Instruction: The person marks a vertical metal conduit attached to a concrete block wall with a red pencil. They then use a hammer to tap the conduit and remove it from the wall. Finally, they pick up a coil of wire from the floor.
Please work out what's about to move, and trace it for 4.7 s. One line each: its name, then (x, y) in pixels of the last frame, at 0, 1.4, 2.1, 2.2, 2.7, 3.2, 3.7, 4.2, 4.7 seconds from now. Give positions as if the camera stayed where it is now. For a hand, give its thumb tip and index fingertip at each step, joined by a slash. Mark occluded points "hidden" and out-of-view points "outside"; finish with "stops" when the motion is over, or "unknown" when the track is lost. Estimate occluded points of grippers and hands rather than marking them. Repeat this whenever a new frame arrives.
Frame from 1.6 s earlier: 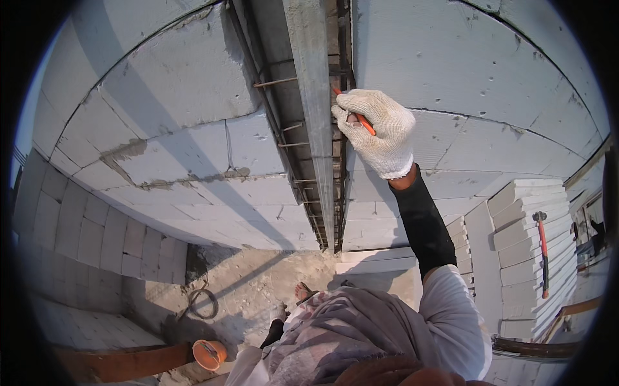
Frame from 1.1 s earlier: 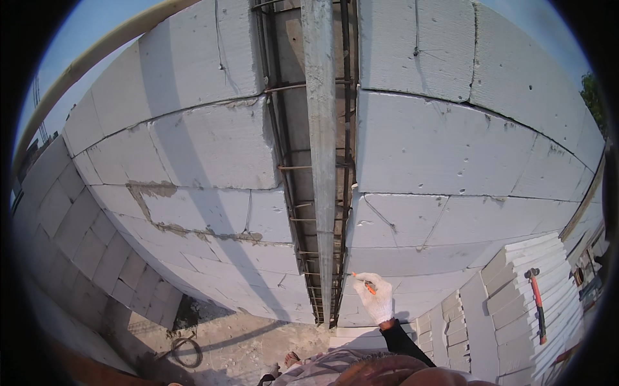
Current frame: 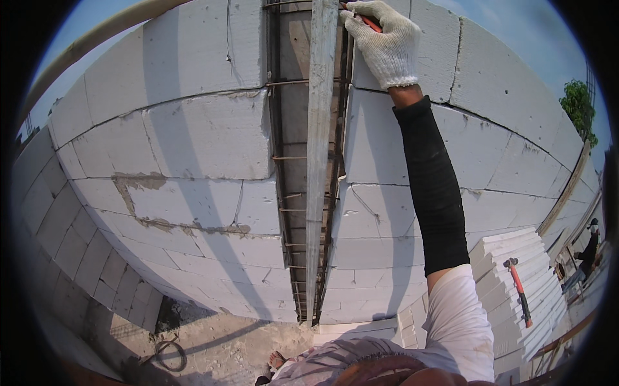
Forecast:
orange-red pencil: (364, 19) outside (345, 373) (346, 370) (349, 359) (361, 346) (368, 351) (380, 355) (393, 359)
short dark pen-like stick: hidden hidden hidden hidden (292, 339) (303, 332) (315, 356) (330, 368) (353, 377)
long white concrete block: (354, 337) (354, 337) (354, 337) (354, 337) (354, 337) (346, 338) (349, 349) (358, 354) (372, 356)
left hand: (276, 359)/(273, 365) outside outside outside (298, 341)/(299, 342) (307, 331)/(310, 335) (320, 357)/(323, 359) (335, 370)/(334, 375) (355, 377)/(357, 380)
right hand: (357, 20)/(342, 4) outside outside outside (343, 356)/(351, 354) (353, 339)/(362, 342) (351, 341)/(366, 344) (362, 351)/(380, 349) (377, 364)/(394, 356)

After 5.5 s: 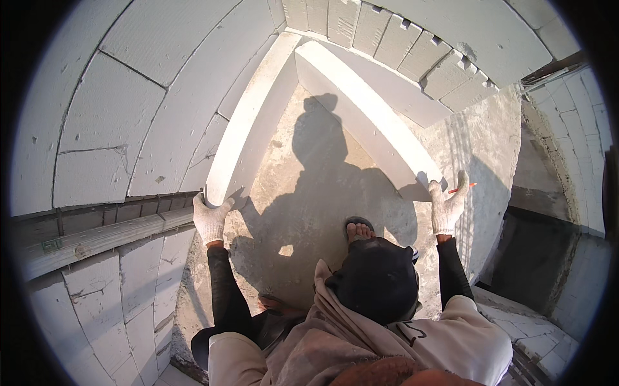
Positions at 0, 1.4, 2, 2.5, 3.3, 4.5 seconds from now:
orange-red pencil: (460, 188) (337, 161) (417, 135) (400, 152) (157, 212) (153, 211)
short dark pen-like stick: (202, 191) (299, 215) (267, 186) (215, 135) hidden (207, 320)
long white concrete block: (366, 116) (291, 108) stops
long white concrete block: (251, 118) (307, 137) (336, 111) (341, 118) (288, 129) (288, 129)
left hand: (230, 201)/(203, 193) (303, 212)/(318, 229) (396, 183)/(410, 195) (227, 170)/(229, 167) (102, 229)/(100, 222) (212, 311)/(206, 300)
right hand: (434, 182)/(465, 172) (317, 214)/(331, 165) (401, 166)/(403, 134) (388, 155)/(386, 135) (155, 233)/(149, 210) (151, 223)/(141, 213)

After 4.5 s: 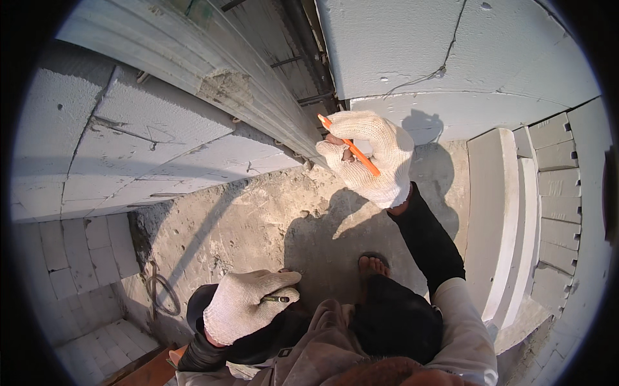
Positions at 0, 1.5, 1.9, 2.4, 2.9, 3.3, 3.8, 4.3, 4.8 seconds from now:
orange-red pencil: (350, 146) (338, 135) (336, 139) (337, 136) (334, 138) stops
short dark pen-like stick: (276, 299) (267, 298) (261, 301) stops
left hand: (294, 297)/(295, 279) (279, 297)/(281, 268) (276, 297)/(276, 273) (275, 294)/(274, 270) (275, 291)/(275, 268) (275, 291)/(273, 269) (273, 292)/(276, 266) (278, 291)/(273, 268) (280, 291)/(274, 268)
right hand: (325, 150)/(333, 129) (320, 141)/(322, 125) (317, 142)/(319, 126) (319, 137)/(323, 120) (314, 143)/(316, 124) stops

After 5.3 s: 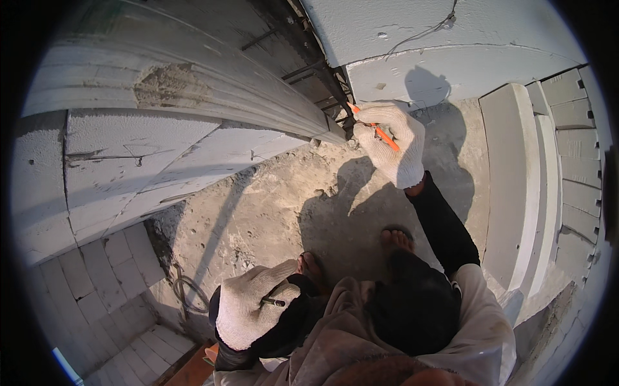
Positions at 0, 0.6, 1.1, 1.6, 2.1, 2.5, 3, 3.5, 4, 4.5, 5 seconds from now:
orange-red pencil: (375, 128) (354, 125) stops
short dark pen-like stick: (274, 302) (277, 299) (276, 295) (279, 287) stops
left hand: (298, 291)/(287, 266) (297, 287)/(290, 264) (298, 282)/(290, 259) (296, 277)/(291, 253) stops
right hand: (357, 128)/(362, 115) (335, 128)/(340, 113) stops

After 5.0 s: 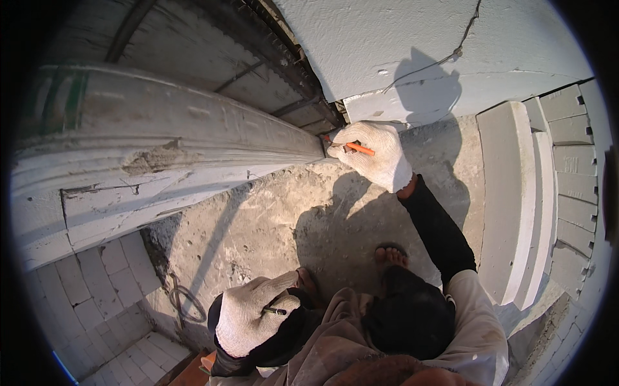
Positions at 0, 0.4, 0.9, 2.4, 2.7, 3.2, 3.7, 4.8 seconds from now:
orange-red pencil: (351, 147) (351, 141) (353, 138) (352, 158) (352, 158) (351, 158) (357, 159) (255, 71)
short dark pen-like stick: (275, 311) (272, 314) (274, 321) (264, 323) (265, 321) (267, 319) (271, 316) (278, 315)
left hand: (295, 301)/(287, 278) (302, 305)/(286, 276) (303, 310)/(288, 281) (289, 309)/(277, 285) (292, 307)/(276, 283) (292, 308)/(277, 282) (292, 304)/(280, 282) (293, 318)/(287, 289)
right hand: (334, 154)/(340, 139) (334, 150)/(336, 136) (332, 150)/(332, 137) (338, 157)/(343, 150) (339, 157)/(343, 150) (340, 157)/(343, 150) (345, 158)/(349, 152) (233, 110)/(190, 61)

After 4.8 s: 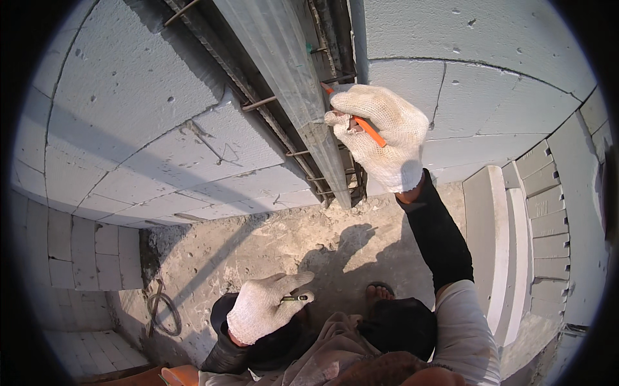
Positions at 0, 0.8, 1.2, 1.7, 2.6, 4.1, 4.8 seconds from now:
orange-red pencil: (356, 119) (354, 126) (368, 128) (341, 12) (338, 18) (400, 184) (329, 235)
short dark pen-like stick: (295, 298) (295, 293) (297, 289) (298, 282) (293, 272) (261, 268) (269, 261)
left hand: (308, 302)/(307, 277) (304, 297)/(308, 276) (307, 295)/(308, 276) (311, 290)/(309, 271) (306, 281)/(302, 266) (265, 273)/(273, 259) (274, 268)/(276, 252)
right hand: (335, 132)/(336, 104) (336, 129)/(336, 109) (341, 128)/(346, 107) (309, 18)/outside (310, 22)/outside (385, 182)/(387, 166) (365, 243)/(358, 255)

